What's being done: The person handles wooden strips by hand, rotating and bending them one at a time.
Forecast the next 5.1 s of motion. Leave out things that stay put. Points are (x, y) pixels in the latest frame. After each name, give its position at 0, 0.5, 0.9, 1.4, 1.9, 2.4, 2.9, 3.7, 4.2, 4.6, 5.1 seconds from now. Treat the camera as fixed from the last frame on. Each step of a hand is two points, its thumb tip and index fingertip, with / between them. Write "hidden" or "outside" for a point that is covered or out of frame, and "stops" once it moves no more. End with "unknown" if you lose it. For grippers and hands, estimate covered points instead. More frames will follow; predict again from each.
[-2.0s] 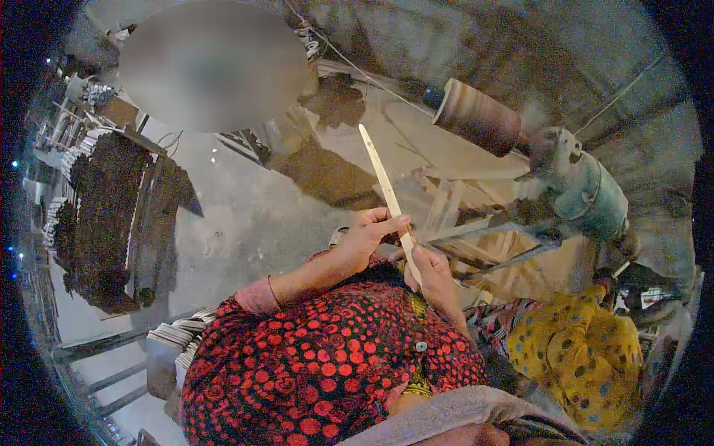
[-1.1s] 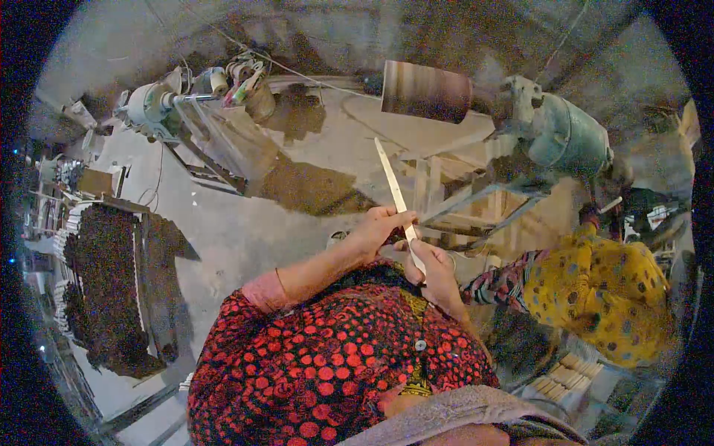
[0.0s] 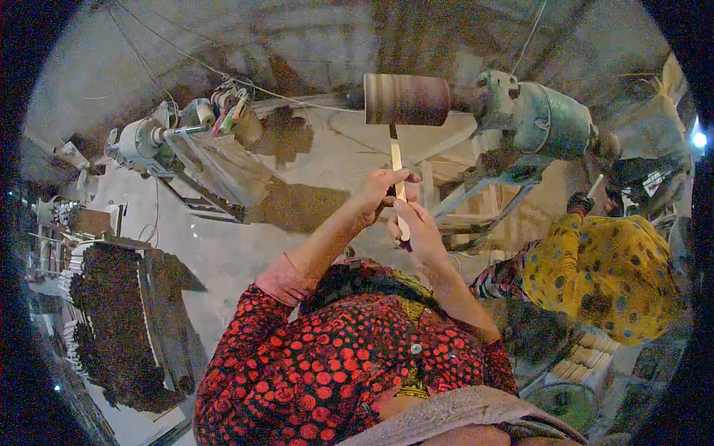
pale tapered wooden strip: (398, 176) (399, 171) (399, 179) (400, 169) (402, 175) (409, 206) (401, 204) (405, 169) (407, 164) (408, 167) (407, 171)
left hand: (406, 172)/(414, 180) (408, 173)/(416, 183) (408, 182)/(417, 191) (408, 173)/(415, 180) (410, 176)/(419, 186) (417, 208)/(429, 210) (411, 207)/(415, 212) (416, 173)/(422, 176) (415, 171)/(423, 173) (419, 177)/(425, 179) (418, 175)/(419, 179)
right hand: (398, 201)/(391, 209) (399, 204)/(393, 218) (401, 215)/(396, 230) (401, 205)/(392, 215) (405, 213)/(394, 222) (434, 242)/(416, 252) (411, 239)/(402, 251) (406, 201)/(396, 199) (425, 195)/(415, 202) (422, 206)/(413, 212) (420, 196)/(412, 211)

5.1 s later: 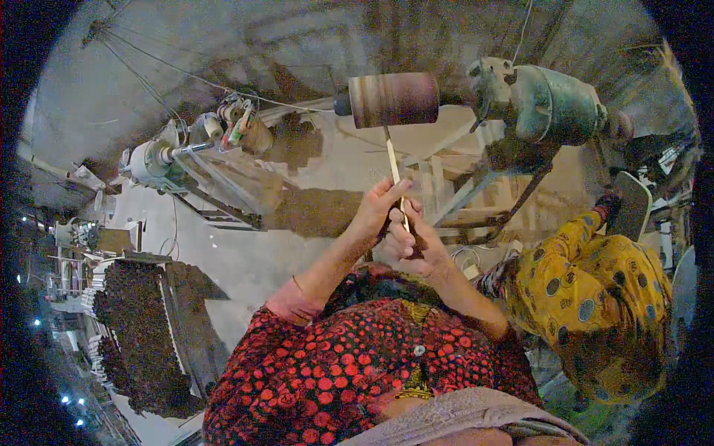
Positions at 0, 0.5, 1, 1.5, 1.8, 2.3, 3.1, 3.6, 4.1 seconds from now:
pale tapered wooden strip: (396, 178) (385, 157) (386, 142) (397, 174) (397, 182) (390, 140) (408, 200) (408, 209) (399, 173)
left hand: (407, 182)/(411, 185) (397, 168)/(411, 174) (396, 147)/(405, 155) (403, 185)/(416, 187) (401, 195)/(417, 196) (394, 146)/(410, 151) (408, 202)/(421, 200) (412, 214)/(411, 222) (403, 179)/(415, 187)
right hand: (411, 203)/(402, 221) (403, 181)/(392, 193) (401, 159)/(390, 169) (405, 197)/(397, 211) (399, 217)/(394, 225) (394, 160)/(386, 174) (415, 228)/(406, 234) (413, 229)/(404, 245) (402, 197)/(393, 214)

